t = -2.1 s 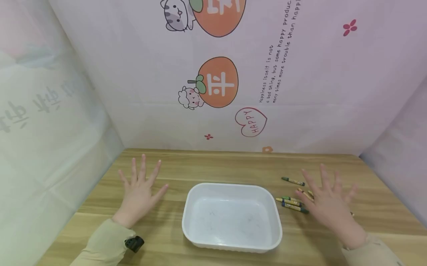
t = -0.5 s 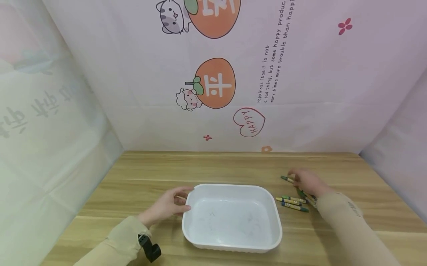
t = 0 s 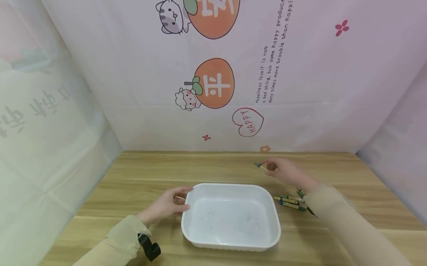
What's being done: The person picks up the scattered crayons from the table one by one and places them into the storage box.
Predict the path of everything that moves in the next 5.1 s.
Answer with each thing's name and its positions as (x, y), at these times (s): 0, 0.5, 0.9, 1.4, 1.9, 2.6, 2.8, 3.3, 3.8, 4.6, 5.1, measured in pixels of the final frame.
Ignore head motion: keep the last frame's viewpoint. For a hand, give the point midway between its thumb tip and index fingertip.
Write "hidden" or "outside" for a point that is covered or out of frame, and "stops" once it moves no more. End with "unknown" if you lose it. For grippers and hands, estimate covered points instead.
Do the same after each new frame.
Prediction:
teal crayon: (264, 168) (217, 199) (210, 207) stops
light green crayon: (293, 198) (293, 198) (293, 198) (293, 198) (293, 198) (293, 198) (293, 198) (293, 198) (293, 198) (270, 178) (217, 200)
right hand: (267, 169) (221, 200) (213, 208) (214, 206) (243, 179) (296, 184) (294, 187) (290, 196) (290, 197) (265, 175) (214, 199)

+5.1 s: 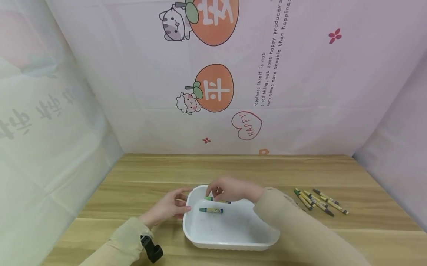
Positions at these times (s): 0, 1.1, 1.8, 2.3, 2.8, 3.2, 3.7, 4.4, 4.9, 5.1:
light green crayon: (218, 200) (214, 216) stops
yellow crayon: (285, 201) (285, 201) (285, 201) (285, 201) (285, 201) (286, 200) (275, 178) (216, 199) (214, 215) (214, 218)
right hand: (215, 200) (209, 204) (250, 181) (283, 195) (285, 200) (285, 199) (275, 177) (216, 200) (213, 214) (214, 218)

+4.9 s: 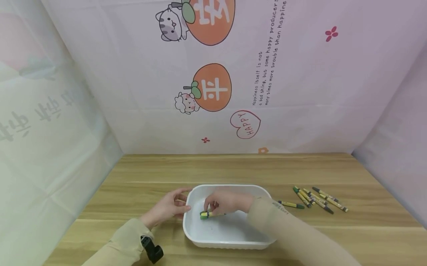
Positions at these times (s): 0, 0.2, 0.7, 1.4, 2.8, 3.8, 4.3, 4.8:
yellow crayon: (213, 214) (214, 217) (217, 224) stops
dark green crayon: (291, 205) (291, 205) (291, 205) (291, 205) (290, 204) (240, 186) (221, 212) (219, 220)
right hand: (213, 214) (213, 217) (213, 213) (247, 186) (289, 204) (240, 187) (217, 213) (216, 216)

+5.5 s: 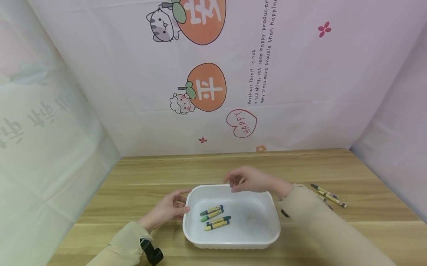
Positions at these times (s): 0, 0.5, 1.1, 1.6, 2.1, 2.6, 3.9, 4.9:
green crayon: (299, 194) (299, 194) (299, 194) (299, 193) (298, 194) (293, 185) (231, 206) (232, 207)
right hand: (232, 189) (268, 189) (295, 190) (298, 194) (299, 194) (293, 183) (232, 208) (258, 181)

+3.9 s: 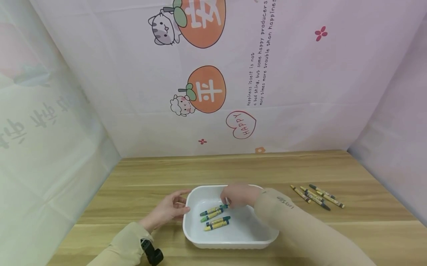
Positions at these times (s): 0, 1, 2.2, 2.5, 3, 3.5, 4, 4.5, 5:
ochre crayon: (301, 194) (301, 194) (301, 194) (300, 192) (297, 189) (269, 177) (237, 198) (236, 209) (235, 212)
right hand: (232, 208) (257, 181) (300, 191) (301, 190) (299, 189) (269, 175) (235, 196) (235, 210) (235, 202)

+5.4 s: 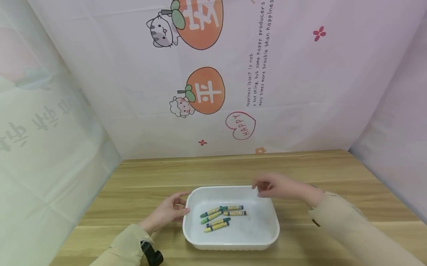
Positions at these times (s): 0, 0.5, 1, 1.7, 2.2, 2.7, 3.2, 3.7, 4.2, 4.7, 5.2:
dark blue crayon: (320, 203) (320, 203) (320, 203) (320, 203) (316, 200) (307, 195) (269, 194) (249, 212) (247, 224) (247, 230) (247, 230)
right hand: (259, 193) (292, 193) (314, 195) (319, 200) (318, 200) (306, 193) (269, 192) (249, 213) (245, 220) (248, 205) (278, 192)

